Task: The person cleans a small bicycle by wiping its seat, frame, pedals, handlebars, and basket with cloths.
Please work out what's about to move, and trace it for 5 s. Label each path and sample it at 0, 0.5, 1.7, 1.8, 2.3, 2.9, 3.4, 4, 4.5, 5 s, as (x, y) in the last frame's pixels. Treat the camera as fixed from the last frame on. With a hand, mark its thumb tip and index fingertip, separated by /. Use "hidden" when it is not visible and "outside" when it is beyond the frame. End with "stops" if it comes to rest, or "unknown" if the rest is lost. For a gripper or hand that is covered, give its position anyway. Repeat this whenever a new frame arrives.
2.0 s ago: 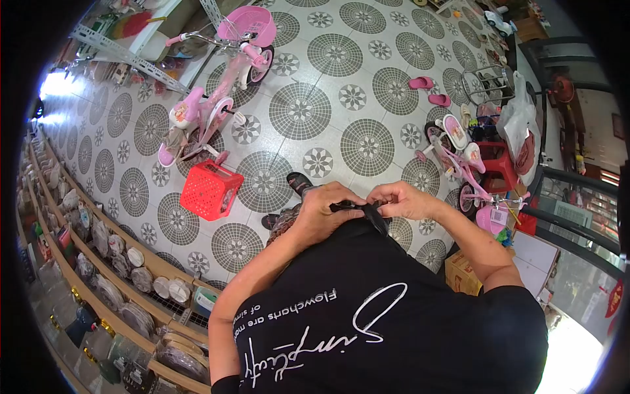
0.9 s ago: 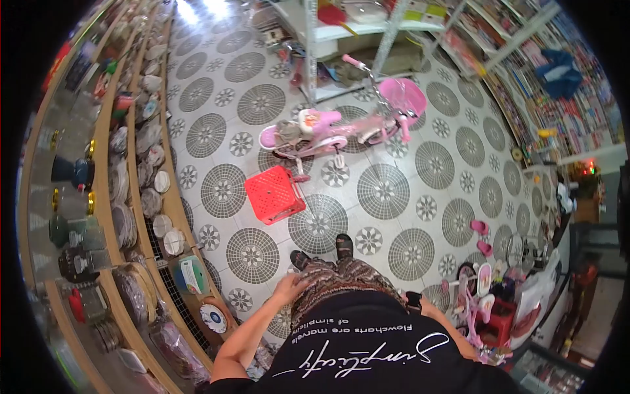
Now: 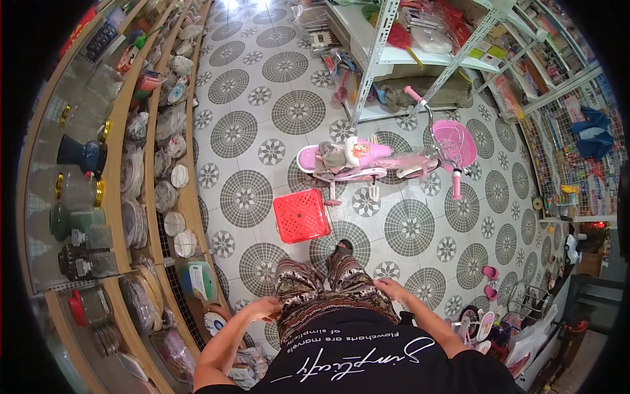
pink child's bicycle with basket: (386, 160) (386, 160) (389, 155) (386, 155) (381, 157) (383, 158) (371, 154) (371, 156) (386, 157) (385, 155)
gray and pink cloth: (331, 157) (331, 157) (331, 157) (331, 157) (332, 152) (339, 139) (386, 150) (381, 159) (389, 166) (333, 180)
red plastic stool: (301, 216) (301, 216) (321, 216) stops
left hand: (283, 306)/(278, 310) (256, 242)/(254, 244) (321, 218)/(318, 209) (321, 219)/(319, 210) (305, 156)/(294, 153) (309, 150)/(302, 145) (334, 158)/(332, 145) (335, 148)/(334, 145) (329, 157)/(334, 142) (327, 152)/(327, 142)
right hand: (374, 282)/(374, 286) (354, 289)/(350, 290) (360, 138)/(363, 137) (354, 143)/(357, 138) (320, 160)/(325, 152) (332, 147)/(335, 140) (382, 146)/(390, 144) (373, 159)/(382, 157) (385, 156)/(388, 157) (327, 174)/(332, 169)

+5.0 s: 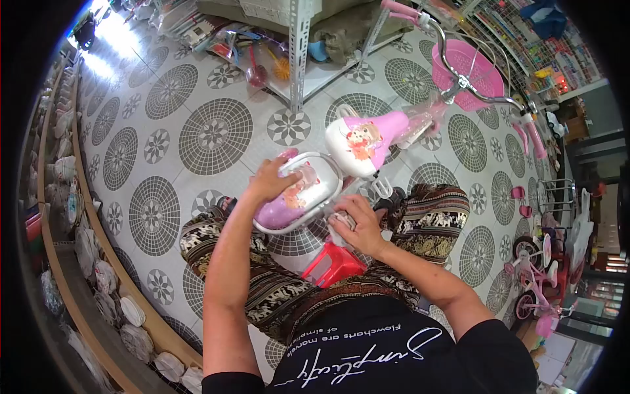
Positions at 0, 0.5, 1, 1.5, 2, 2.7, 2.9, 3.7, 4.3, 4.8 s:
pink child's bicycle with basket: (398, 128) (395, 135) (407, 141) (406, 148) (395, 131) (379, 148) (385, 145) (403, 138) stops
gray and pink cloth: (341, 223) (326, 204) (459, 121) (387, 161) (360, 132) (380, 120) (383, 109) (291, 148) (312, 188) (301, 170)
left hand: (300, 178)/(286, 157) (282, 173)/(279, 172) (401, 142)/(390, 116) (407, 132)/(393, 117) (347, 145)/(344, 122) (287, 202)/(264, 191) (295, 201)/(272, 191) (301, 158)/(275, 142) (276, 180)/(268, 166) (322, 196)/(297, 172)
right hand: (330, 224)/(334, 207) (335, 231)/(333, 214) (474, 119)/(472, 123) (401, 159)/(401, 163) (361, 156)/(369, 139) (372, 116)/(380, 108) (371, 108)/(379, 102) (312, 138)/(303, 132) (337, 196)/(330, 173) (321, 173)/(314, 164)

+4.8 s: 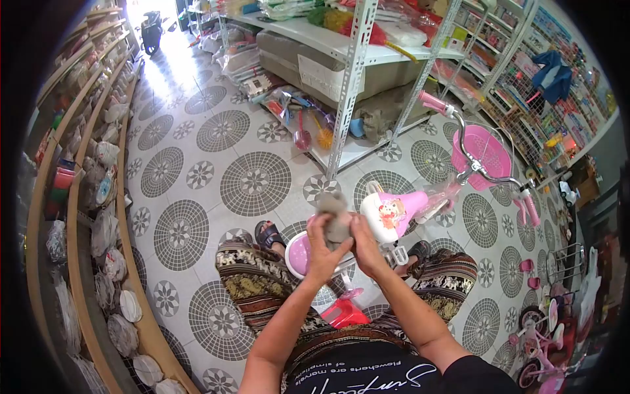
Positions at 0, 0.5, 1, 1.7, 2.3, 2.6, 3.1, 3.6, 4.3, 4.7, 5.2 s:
pink child's bicycle with basket: (415, 204) (419, 192) (404, 184) (395, 187) (393, 186) (392, 184) (394, 183) (397, 183) (402, 178) (431, 187) (446, 194)
gray and pink cloth: (335, 219) (372, 185) (354, 171) (333, 216) (307, 226) (309, 222) (357, 205) (333, 225) (366, 215) (344, 202) (432, 201)
left hand: (349, 239)/(333, 217) (373, 197)/(369, 189) (358, 167)/(355, 168) (331, 224)/(334, 217) (302, 230)/(307, 223) (315, 211)/(317, 220) (356, 208)/(357, 209) (332, 227)/(338, 224) (362, 218)/(358, 221) (343, 197)/(342, 198) (432, 211)/(423, 197)
right hand: (351, 220)/(346, 215) (384, 197)/(389, 186) (382, 196)/(389, 187) (381, 199)/(388, 187) (382, 199)/(388, 188) (382, 198)/(388, 187) (382, 197)/(388, 187) (384, 199)/(390, 186) (384, 198)/(389, 186) (391, 200)/(397, 187) (423, 220)/(437, 199)

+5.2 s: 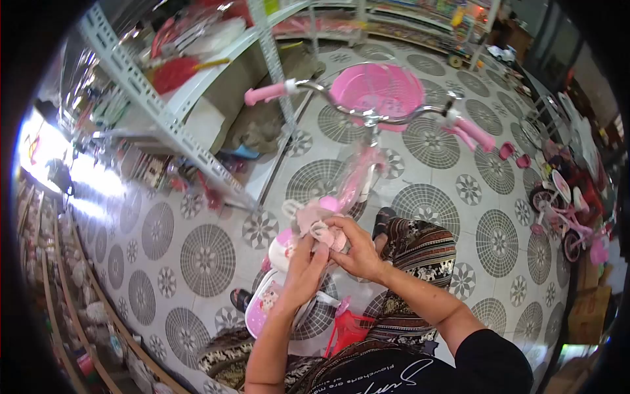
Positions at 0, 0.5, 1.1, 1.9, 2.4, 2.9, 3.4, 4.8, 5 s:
pink child's bicycle with basket: (337, 202) (322, 214) (309, 214) (317, 171) (308, 166) (303, 172) (298, 178) (310, 227) (302, 238)
gray and pink cloth: (321, 227) (311, 309) (328, 206) (345, 201) (307, 246) (235, 259) (260, 278) (326, 274) (373, 280)
left hand: (320, 249)/(311, 225) (277, 248)/(264, 235) (250, 306)/(250, 304) (247, 253)/(245, 259) (259, 245)/(245, 234) (224, 231)/(243, 234) (252, 246)/(243, 237) (256, 252)/(241, 239) (247, 285)/(238, 270)
right hand: (325, 251)/(327, 217) (313, 316)/(317, 290) (315, 211)/(327, 206) (340, 191)/(341, 191) (298, 244)/(305, 236) (241, 269)/(234, 259) (274, 293)/(263, 287) (328, 287)/(330, 276) (377, 295)/(369, 285)

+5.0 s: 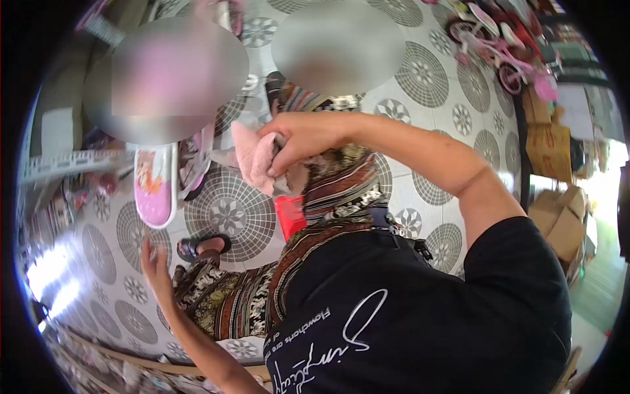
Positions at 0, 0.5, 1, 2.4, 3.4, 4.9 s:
gray and pink cloth: (261, 160) (285, 128) (208, 190) (223, 150) hidden hidden
left hand: (160, 249)/(147, 239) (251, 336)/(257, 332) (137, 261)/(128, 256) (163, 345)/(171, 344) (167, 327)/(161, 333) (148, 159)/(129, 165)
right hand: (276, 177)/(261, 168) (281, 127)/(267, 136) (199, 183)/(204, 179) (204, 146)/(204, 131) (173, 181)/(165, 169) (226, 170)/(219, 147)

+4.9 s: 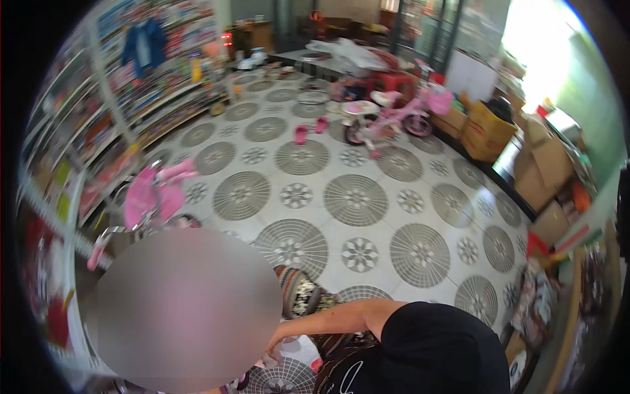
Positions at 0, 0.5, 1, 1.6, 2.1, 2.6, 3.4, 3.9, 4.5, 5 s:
gray and pink cloth: hidden (261, 323) (262, 343) (229, 372) (218, 391) (223, 392) outside outside outside outside
left hand: (199, 366)/(186, 371) (200, 362)/(186, 367) (210, 365)/(186, 369) outside outside outside outside outside stops
right hand: (253, 361)/(243, 349) (258, 326)/(254, 322) (258, 341)/(251, 334) (224, 378)/(214, 372) (224, 393)/(217, 388) outside outside outside outside outside

